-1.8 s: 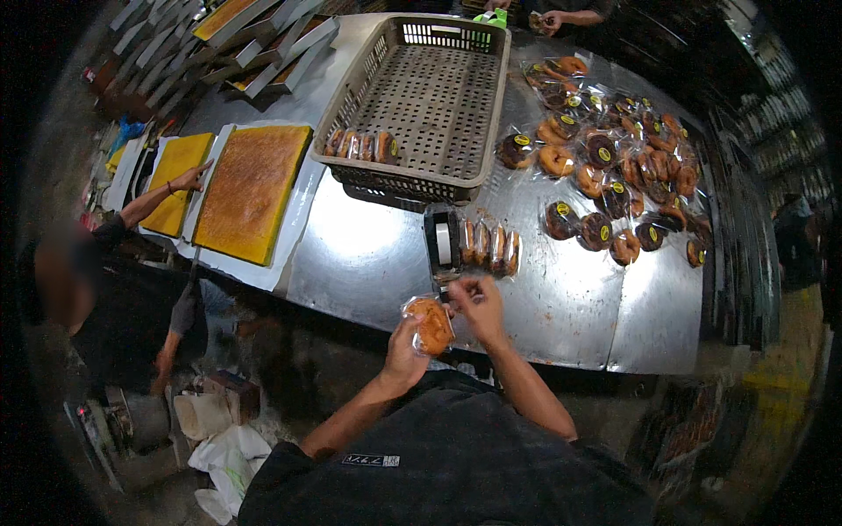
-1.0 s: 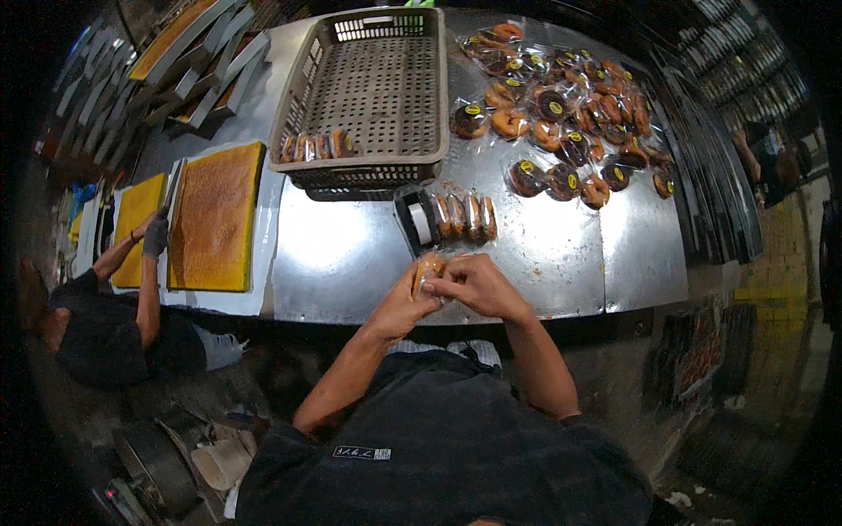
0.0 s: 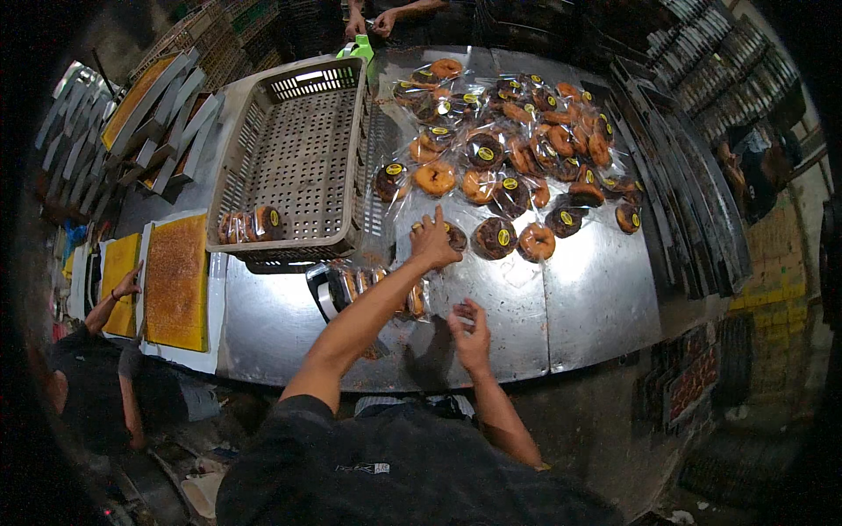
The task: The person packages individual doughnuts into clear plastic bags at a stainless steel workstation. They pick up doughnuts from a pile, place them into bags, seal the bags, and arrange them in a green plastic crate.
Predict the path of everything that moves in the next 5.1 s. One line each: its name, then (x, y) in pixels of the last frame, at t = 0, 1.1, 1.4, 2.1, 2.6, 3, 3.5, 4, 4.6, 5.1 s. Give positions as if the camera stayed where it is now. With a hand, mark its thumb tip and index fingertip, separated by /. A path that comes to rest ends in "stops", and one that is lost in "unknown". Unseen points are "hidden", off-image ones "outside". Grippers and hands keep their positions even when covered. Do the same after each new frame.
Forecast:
bagged golden doughnut: (417, 297) (417, 297) (417, 297) (417, 297) (417, 297) (417, 297) (417, 297) (417, 297) (417, 297) (379, 255)
bagged chocolate doughnut with yellow label: (449, 238) (338, 346) (347, 347) (386, 334) (358, 353) (348, 381) (344, 364) (323, 346) (440, 291) (427, 287)
left hand: (461, 257)/(433, 207) (334, 339)/(347, 328) (324, 311)/(337, 315) (393, 330)/(385, 311) (345, 331)/(351, 329) (335, 357)/(333, 353) (325, 354)/(339, 347) (327, 359)/(323, 330) (362, 309)/(363, 297) (414, 278)/(371, 259)
right hand: (444, 319)/(467, 300) (355, 324)/(357, 325) (373, 312)/(374, 329) (397, 307)/(385, 291) (359, 338)/(361, 329) (345, 370)/(346, 362) (348, 316)/(360, 323) (343, 363)/(358, 370) (420, 312)/(440, 290) (412, 293)/(447, 262)

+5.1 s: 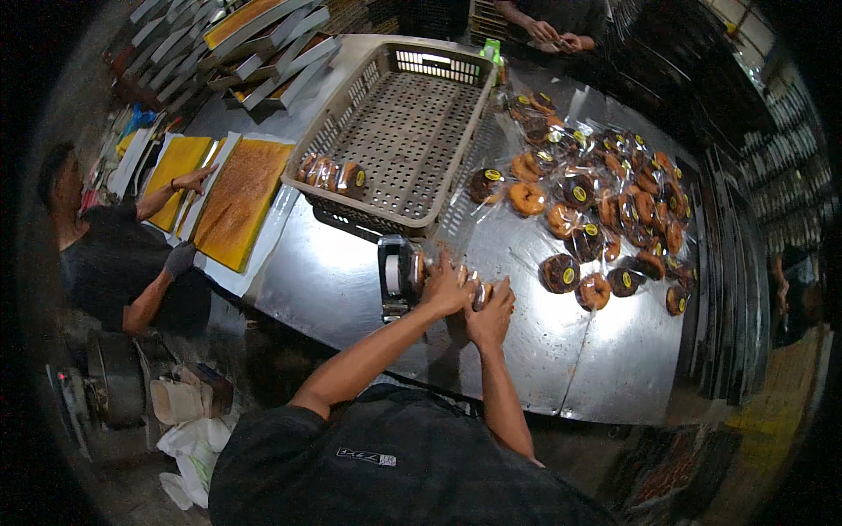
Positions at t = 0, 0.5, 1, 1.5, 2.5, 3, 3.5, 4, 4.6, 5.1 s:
bagged golden doughnut: (458, 248) (437, 191) (396, 196) stops
bagged chocolate doughnut with yellow label: (483, 296) (461, 193) (415, 201) stops
row of bagged doughnuts: (451, 279) (393, 181) (367, 186) stops
bagged chocolate doughnut with yellow label: (559, 274) (559, 274) (559, 274) (564, 271) (438, 330) (367, 353) (377, 356) (369, 337) (365, 320) (385, 344)
left hand: (476, 283)/(441, 251) (404, 191)/(379, 166) (363, 173)/(361, 174) (458, 316)/(456, 298) (439, 299)/(451, 296) (380, 331)/(382, 330) (377, 328)/(378, 329) (359, 325)/(379, 320) (366, 328)/(376, 304) (371, 319)/(393, 319)
right hand: (468, 295)/(511, 279) (408, 199)/(464, 173) (425, 207)/(455, 193) (554, 273)/(571, 270) (457, 315)/(474, 293) (400, 322)/(405, 307) (383, 338)/(388, 347) (403, 298)/(412, 304) (385, 336)/(399, 349) (387, 353)/(404, 322)

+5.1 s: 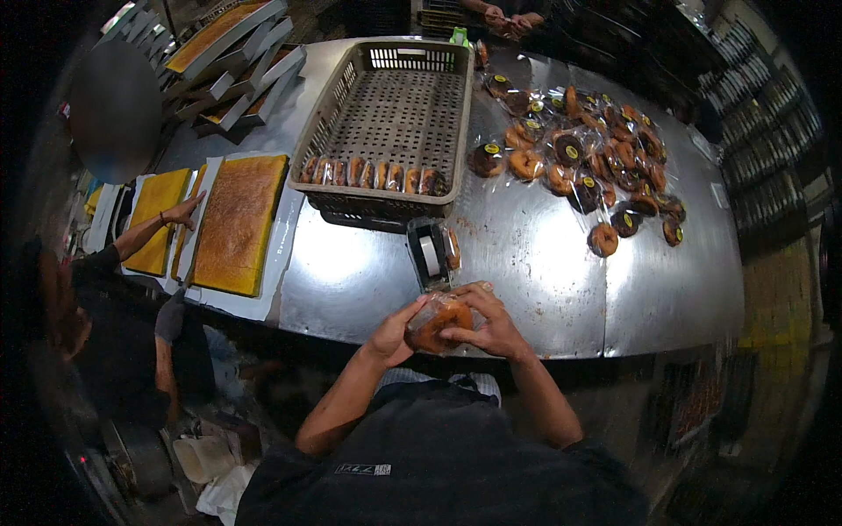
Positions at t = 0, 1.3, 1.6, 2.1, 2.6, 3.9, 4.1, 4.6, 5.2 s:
bagged chocolate doughnut with yellow label: (439, 322) (467, 239) stops
bagged chocolate-topped doughnut with yellow label: (488, 159) (488, 159) (488, 159) (488, 159) (488, 159) (478, 287) (462, 315) (453, 315) (467, 316)
left hand: (425, 298)/(443, 295) (318, 268)/(292, 263) (312, 261)/(287, 254) (322, 251)/(299, 243) (309, 234)/(341, 240) (476, 287)/(465, 258) (468, 305)/(468, 294) (447, 276)/(463, 273) (483, 293)/(479, 294)
right hand: (448, 328)/(456, 293) (435, 333)/(444, 324) (407, 368)/(416, 351) (415, 363)/(427, 344) (444, 357)/(450, 334) (488, 285)/(481, 276) (487, 294)/(487, 296) (480, 290)/(497, 270) (497, 279)/(493, 271)

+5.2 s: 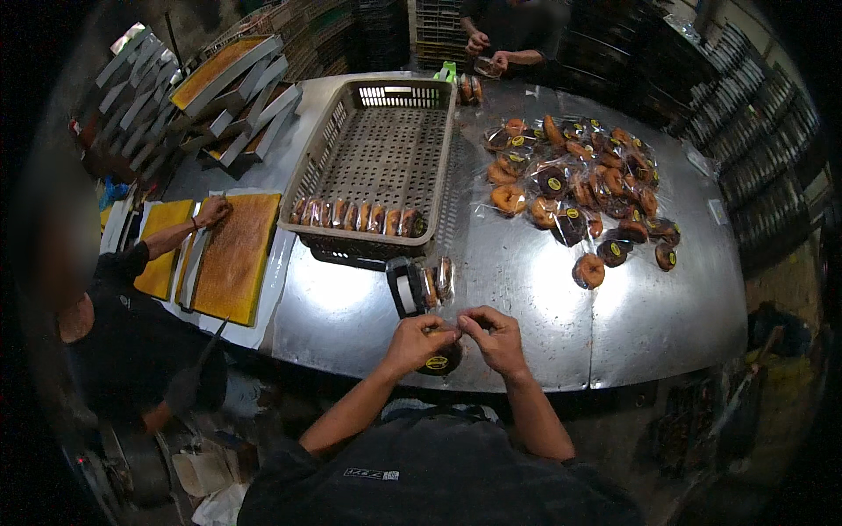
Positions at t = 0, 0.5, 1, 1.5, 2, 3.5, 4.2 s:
bagged chocolate-topped doughnut with yellow label: (439, 354) (451, 348) (404, 369) (401, 356) (402, 360) (464, 279) (464, 279)
bagged golden ring doughnut: (589, 271) (589, 271) (589, 271) (589, 271) (589, 271) (486, 354) (425, 334)
left hand: (455, 332)/(452, 332) (449, 320)/(451, 325) (400, 355)/(408, 344) (395, 339)/(406, 337) (410, 358)/(422, 344) (482, 368)/(486, 342) (398, 299)/(419, 300)
right hand: (467, 318)/(465, 311) (462, 325)/(469, 334) (423, 346)/(435, 333) (426, 341)/(436, 343) (410, 354)/(428, 348) (517, 323)/(521, 316) (450, 315)/(462, 299)

